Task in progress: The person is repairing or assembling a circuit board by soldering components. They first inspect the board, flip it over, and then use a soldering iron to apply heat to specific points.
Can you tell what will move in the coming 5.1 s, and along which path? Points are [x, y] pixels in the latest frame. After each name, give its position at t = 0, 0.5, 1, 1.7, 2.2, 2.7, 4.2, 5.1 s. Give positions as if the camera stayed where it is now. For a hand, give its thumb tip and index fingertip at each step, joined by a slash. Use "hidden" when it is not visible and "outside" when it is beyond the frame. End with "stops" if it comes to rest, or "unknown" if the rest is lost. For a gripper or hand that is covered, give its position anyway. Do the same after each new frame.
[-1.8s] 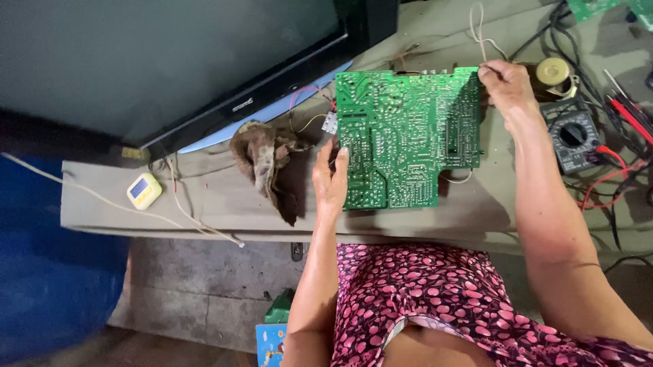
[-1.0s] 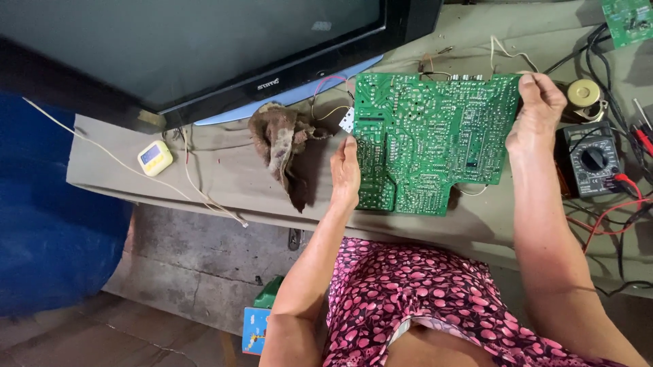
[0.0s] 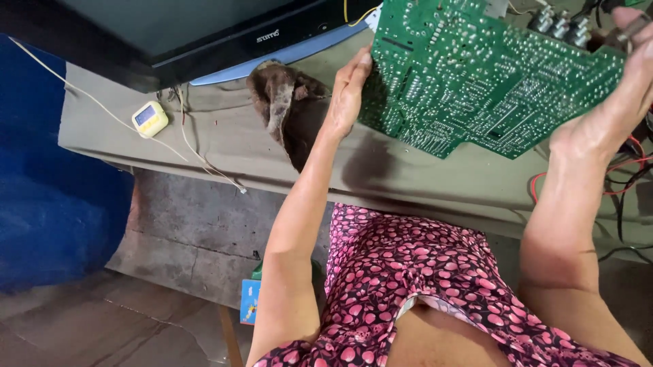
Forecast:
circuit board with wires: [480, 84] [473, 85] [461, 106] [413, 152] [384, 175] [376, 171] [422, 122] [432, 118]
left hand: [367, 57]/[374, 41] [375, 51]/[389, 35] [410, 88]/[363, 49] [369, 151]/[326, 116] [327, 179]/[297, 158] [321, 166]/[296, 144] [371, 89]/[360, 66] [351, 114]/[344, 95]
right hand: [649, 49]/[619, 25] [620, 104]/[603, 75] [578, 158]/[582, 116] [534, 254]/[500, 176] [490, 84]/[486, 69] [385, 94]/[382, 74] [468, 48]/[483, 39] [440, 42]/[455, 23]

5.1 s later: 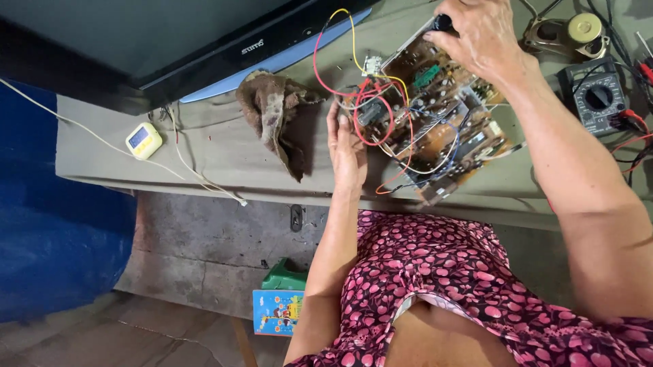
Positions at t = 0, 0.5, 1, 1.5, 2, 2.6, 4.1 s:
circuit board with wires: [428, 114] [424, 112] [422, 103] [420, 96] [424, 86] stops
left hand: [346, 118]/[337, 100] [339, 129]/[332, 132] [341, 128]/[333, 137] [346, 135]/[339, 142] [358, 150]/[352, 152] [409, 164]/[411, 161] [395, 170]/[398, 165]
right hand: [430, 36]/[444, 15] [396, 44]/[406, 20] unknown

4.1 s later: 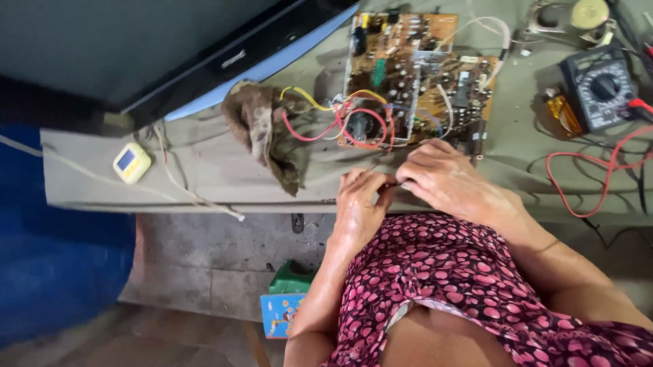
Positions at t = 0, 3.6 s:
left hand: [393, 189]/[396, 185] [378, 184]/[377, 181]
right hand: [406, 181]/[404, 178] outside

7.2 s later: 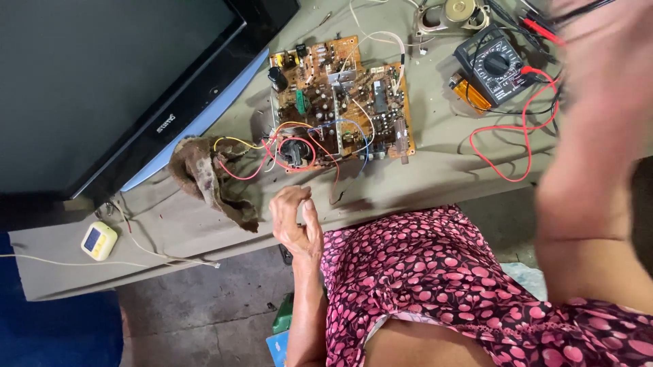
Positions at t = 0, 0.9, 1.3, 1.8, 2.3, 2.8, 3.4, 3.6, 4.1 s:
green-handled soldering iron: hidden [352, 109] [329, 105] [303, 99] [367, 110] [450, 68] [407, 93] [402, 97] [388, 109]
left hand: [307, 201]/[309, 192] [322, 109]/[333, 95] [291, 106]/[309, 92] [268, 106]/[279, 88] [340, 113]/[347, 96] [346, 164]/[339, 149] [344, 174]/[340, 157] [347, 173]/[343, 159] [351, 174]/[346, 160]
right hand: [587, 1]/[524, 19] [432, 115]/[420, 93] [544, 38]/[542, 32] [529, 17]/outside [406, 110]/[384, 90] [483, 54]/[465, 60] [429, 79]/[419, 85] [420, 86]/[412, 89] [402, 106]/[395, 102]

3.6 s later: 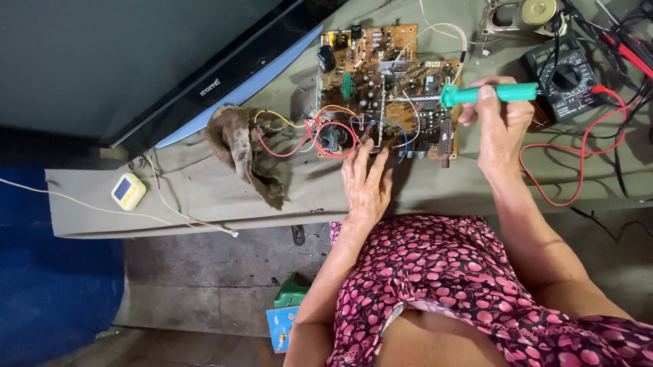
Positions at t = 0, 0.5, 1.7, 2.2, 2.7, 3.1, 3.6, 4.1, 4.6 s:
green-handled soldering iron: [461, 96] [445, 106] [460, 96] [451, 96] [473, 88] [464, 88] [460, 88] [467, 89] [470, 89]
right hand: [485, 87]/[475, 88] [463, 105]/[453, 99] [484, 89]/[475, 89] [473, 92]/[463, 86] [498, 84]/[488, 82] [489, 82]/[481, 81] [484, 81]/[476, 81] [491, 82]/[484, 83] [496, 83]/[486, 83]

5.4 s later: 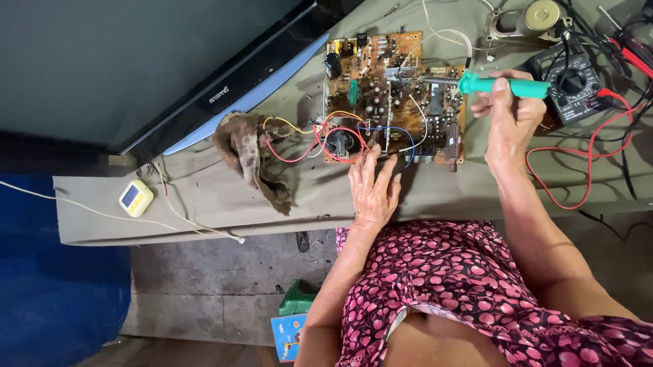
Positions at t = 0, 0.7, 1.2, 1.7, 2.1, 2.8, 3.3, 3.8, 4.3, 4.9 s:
green-handled soldering iron: [477, 84] [485, 81] [480, 81] [479, 79] [485, 82] [475, 80] [494, 82] [476, 97] [462, 106] [471, 103]
right hand: [501, 81]/[491, 80] [510, 76]/[500, 76] [503, 75]/[491, 76] [493, 73]/[497, 70] [501, 75]/[503, 75] [493, 75]/[491, 73] [527, 73]/[517, 72] [503, 81]/[495, 86] [488, 96]/[483, 97] [499, 89]/[490, 92]

